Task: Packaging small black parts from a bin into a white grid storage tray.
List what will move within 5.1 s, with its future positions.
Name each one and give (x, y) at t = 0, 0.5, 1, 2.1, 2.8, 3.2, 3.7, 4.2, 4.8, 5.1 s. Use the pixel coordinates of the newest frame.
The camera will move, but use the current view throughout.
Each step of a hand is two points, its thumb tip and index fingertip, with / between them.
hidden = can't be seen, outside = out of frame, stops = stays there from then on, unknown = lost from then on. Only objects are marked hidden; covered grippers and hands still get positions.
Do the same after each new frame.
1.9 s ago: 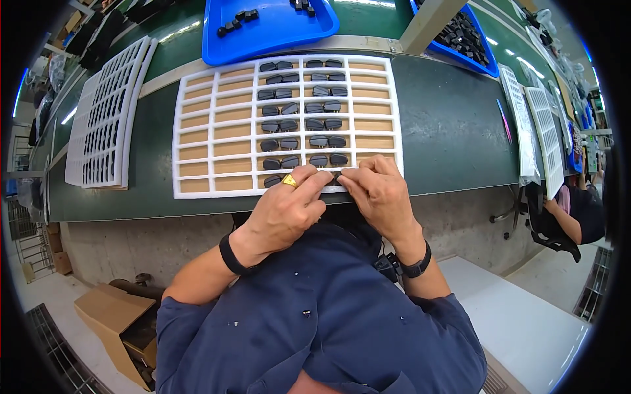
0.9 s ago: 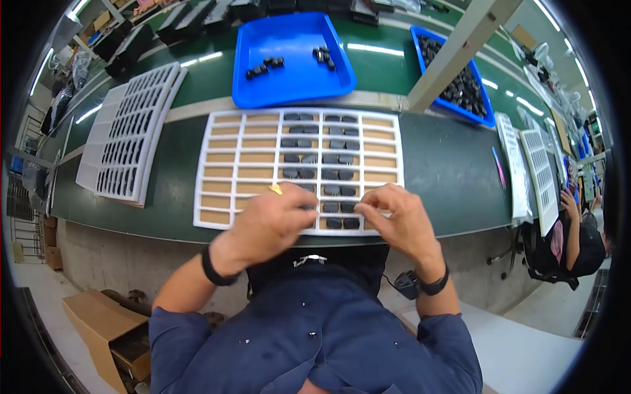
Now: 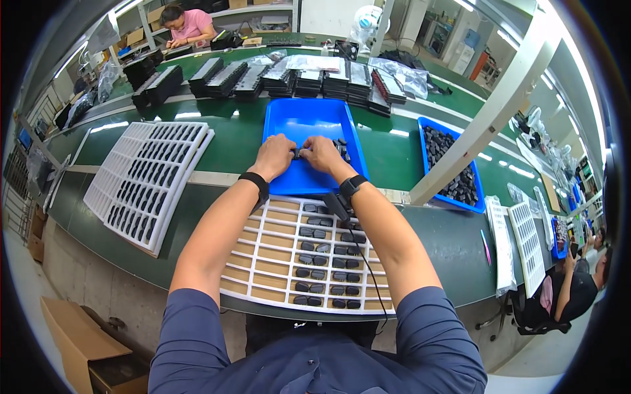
small black oval part: (295, 153) (305, 166) hidden (373, 216) hidden hidden hidden hidden hidden (375, 216)
small black oval part: (301, 153) (321, 156) (389, 217) (388, 219) hidden hidden hidden hidden hidden (386, 217)
small black oval part: hidden hidden hidden hidden hidden (313, 152) (374, 223) (370, 226) stops
left hand: (289, 153)/(292, 151) (298, 169)/(300, 163) (358, 196)/(360, 191) (367, 212)/(366, 211) (301, 151)/(294, 147) (314, 151)/(315, 150) (367, 232)/(369, 233) (364, 229)/(362, 231) (364, 230)/(363, 232) (358, 209)/(357, 211)
right hand: (302, 152)/(306, 151) (321, 157)/(324, 154) (393, 222)/(395, 214) (389, 220)/(391, 218) (309, 165)/(305, 163) (394, 208)/(393, 202) (380, 229)/(383, 224) (383, 226)/(385, 226) (382, 227)/(384, 227) (388, 223)/(390, 221)

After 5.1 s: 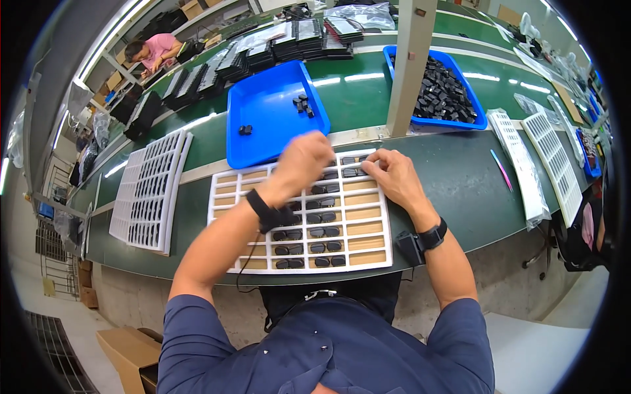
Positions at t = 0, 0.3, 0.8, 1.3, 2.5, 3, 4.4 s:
small black oval part: (243, 130) (244, 133) (247, 137) (250, 141) (353, 180) (352, 185) hidden
small black oval part: (248, 129) (250, 131) (253, 134) (255, 136) (367, 173) (361, 183) hidden
left hand: (329, 157)/(329, 160) (240, 130)/(244, 129) (273, 138)/(275, 130) (264, 139)/(269, 134) (342, 186)/(344, 187) (341, 191)/(343, 194) (298, 102)/(300, 98)
right hand: (365, 164)/(370, 161) (365, 150)/(368, 149) (275, 136)/(280, 132) (278, 135)/(275, 127) (370, 177)/(370, 168) (364, 182)/(366, 176) (305, 116)/(308, 116)

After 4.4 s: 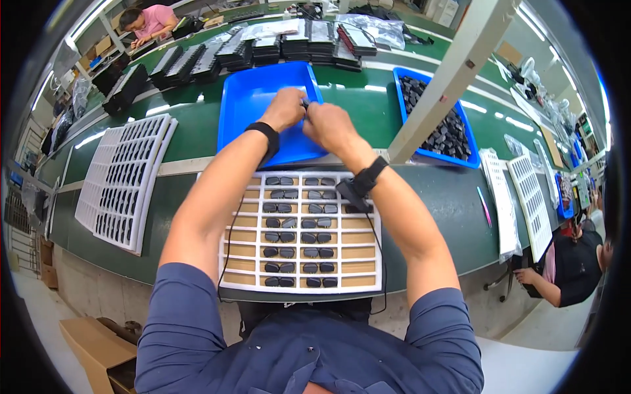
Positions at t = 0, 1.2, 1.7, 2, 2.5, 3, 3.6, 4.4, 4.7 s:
small black oval part: (303, 103) (352, 223) stops
small black oval part: (307, 107) (366, 223) stops
small black oval part: hidden hidden hidden hidden (345, 218) (355, 240) (358, 235) (352, 237) (352, 237)
small black oval part: hidden hidden hidden hidden (368, 210) (364, 240) stops
left hand: (303, 108)/(305, 105) (305, 135)/(305, 131) (296, 108)/(299, 107) (295, 100)/(295, 101) (338, 214)/(342, 215) (347, 238)/(346, 239) (351, 238)/(346, 237) (307, 102)/(306, 96) (303, 105)/(304, 99)
right hand: (310, 125)/(313, 126) (360, 178)/(362, 175) (307, 111)/(308, 115) (304, 110)/(305, 113) (373, 215)/(375, 208) (364, 241)/(364, 236) (366, 239)/(367, 234) (387, 223)/(387, 217) (387, 221)/(387, 215)

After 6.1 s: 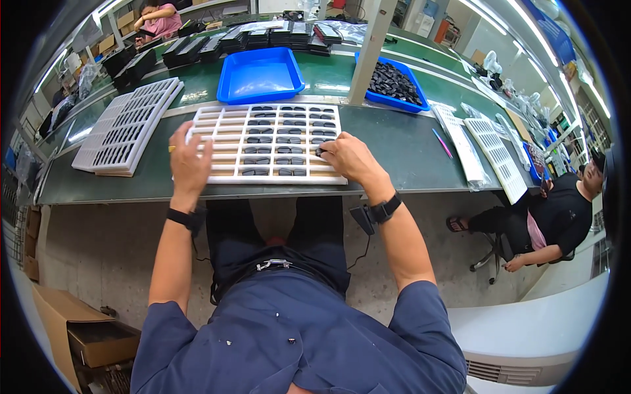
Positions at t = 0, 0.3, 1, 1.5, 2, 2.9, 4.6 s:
left hand: (208, 141)/(201, 140) (157, 139)/(157, 141) (167, 155)/(163, 152) (168, 155)/(163, 151) (168, 155)/(163, 150) (168, 153)/(163, 146) (170, 118)/(169, 123)
right hand: (323, 154)/(324, 148) (370, 138)/(376, 127) (374, 139)/(379, 137) (372, 138)/(377, 135) (337, 128)/(339, 115) (331, 141)/(339, 121) (334, 125)/(341, 116)

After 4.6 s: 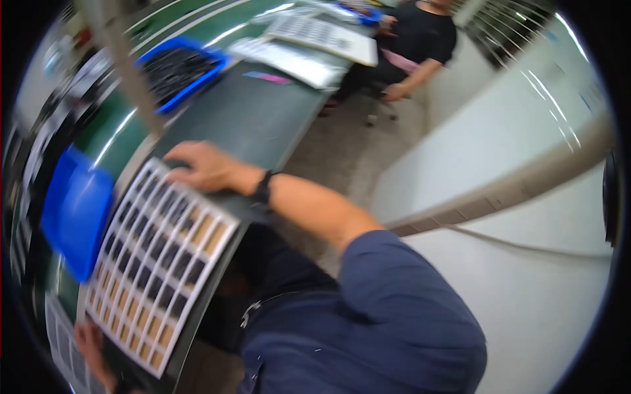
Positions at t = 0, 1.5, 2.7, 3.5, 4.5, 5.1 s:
left hand: (84, 326)/(89, 329) (83, 304)/(89, 310) (86, 305)/(92, 308) (87, 307)/(92, 311) (92, 305)/(98, 306) (91, 300)/(95, 307)
right hand: (170, 181)/(166, 161) (192, 192)/(174, 166) (195, 193)/(177, 160) (198, 208)/(171, 163) (213, 186)/(215, 186) (207, 192)/(211, 191)

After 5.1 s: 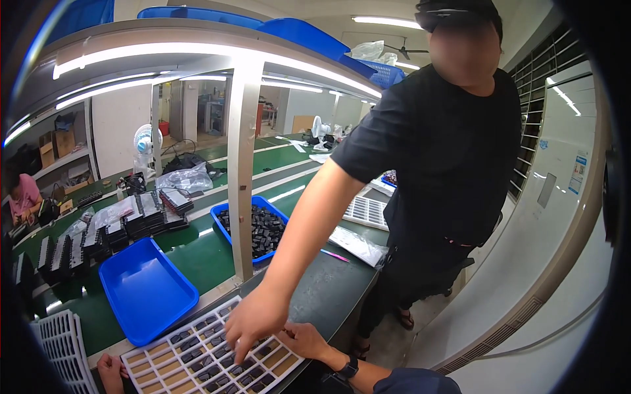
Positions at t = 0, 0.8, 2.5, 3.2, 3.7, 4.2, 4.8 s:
small black oval part: (256, 384) (256, 384) (256, 384) (256, 384) (255, 385) (255, 386) outside
small black oval part: (266, 377) (266, 377) (269, 375) (273, 341) stops
left hand: (113, 354)/(114, 361) (113, 355)/(117, 362) (114, 352)/(119, 360) (112, 353)/(117, 362) (114, 354)/(118, 360) (113, 354)/(118, 361) outside
right hand: (277, 332)/(278, 332) (283, 329)/(286, 330) (280, 375)/(276, 369) (281, 343)/(274, 336) (266, 386)/(265, 381) (264, 388)/(261, 382) outside/(251, 390)

